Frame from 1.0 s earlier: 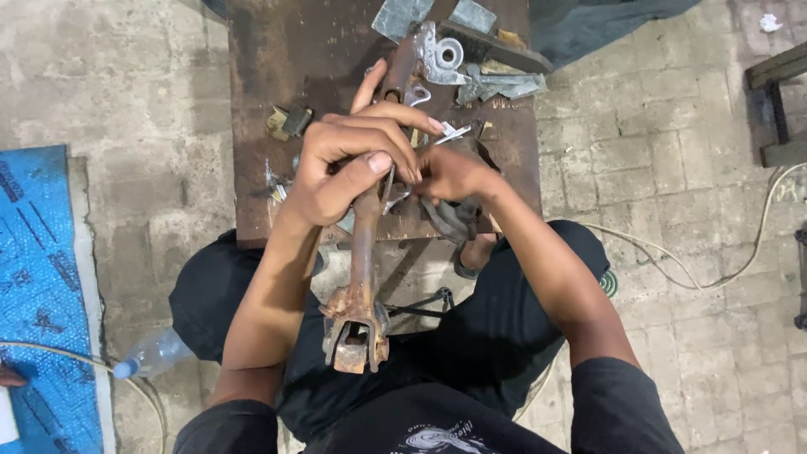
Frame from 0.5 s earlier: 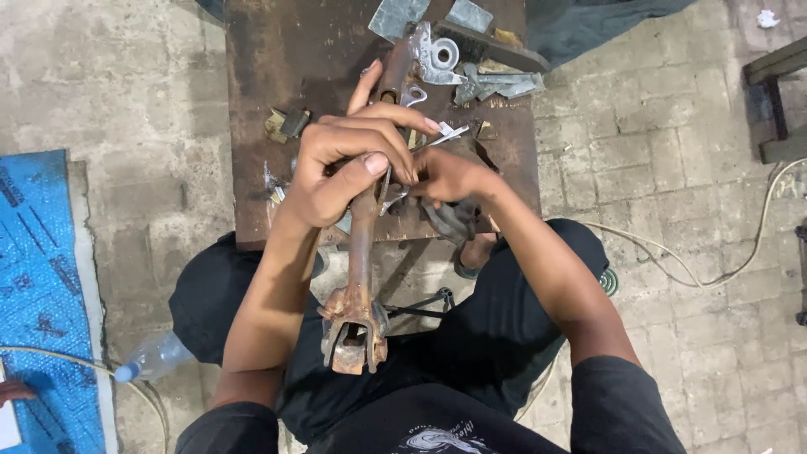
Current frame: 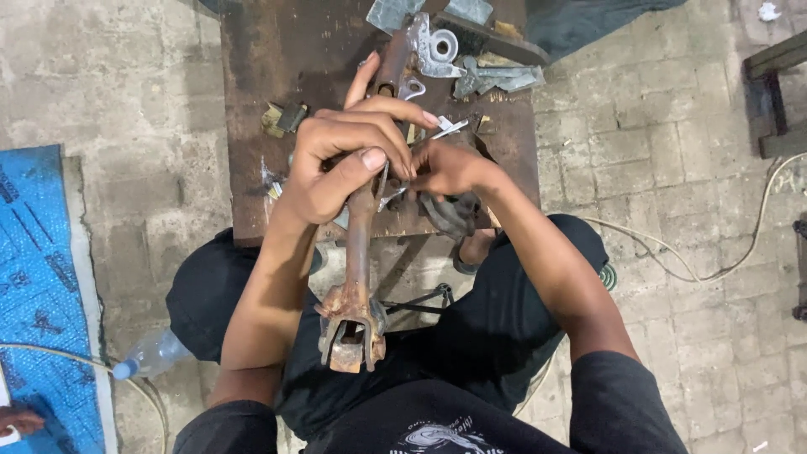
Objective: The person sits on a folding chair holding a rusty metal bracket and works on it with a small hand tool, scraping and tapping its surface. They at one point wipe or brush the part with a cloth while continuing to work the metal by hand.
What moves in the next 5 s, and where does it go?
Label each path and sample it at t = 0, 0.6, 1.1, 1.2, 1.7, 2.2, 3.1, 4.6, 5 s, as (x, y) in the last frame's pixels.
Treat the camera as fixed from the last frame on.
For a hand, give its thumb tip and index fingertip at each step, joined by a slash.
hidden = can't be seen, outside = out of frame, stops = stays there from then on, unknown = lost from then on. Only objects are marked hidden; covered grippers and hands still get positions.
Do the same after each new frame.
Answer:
right hand: (415, 188)/(420, 198) (419, 191)/(417, 194) (421, 171)/(413, 171) (438, 155)/(426, 150) (418, 200)/(422, 173) (409, 175)/(406, 172) (411, 160)/(411, 156) (420, 128)/(419, 117) (402, 150)/(401, 145)

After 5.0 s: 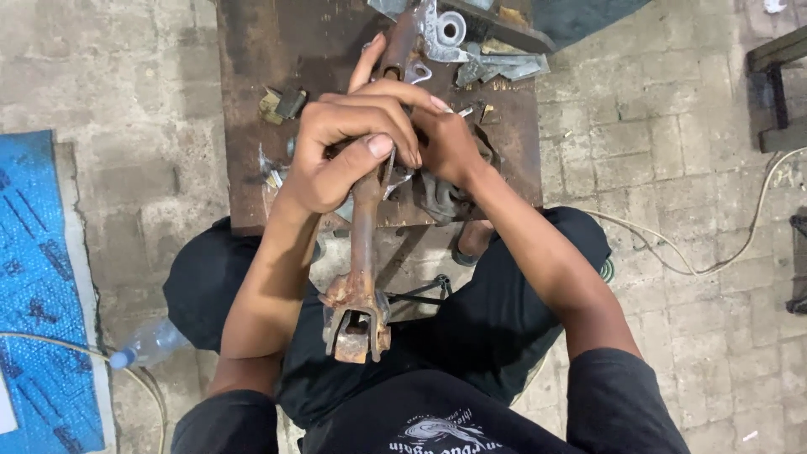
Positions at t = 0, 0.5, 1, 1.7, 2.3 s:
right hand: (402, 141)/(401, 135) (416, 116)/(416, 106) (403, 145)/(391, 131) (408, 147)/(410, 142) (404, 148)/(398, 140)

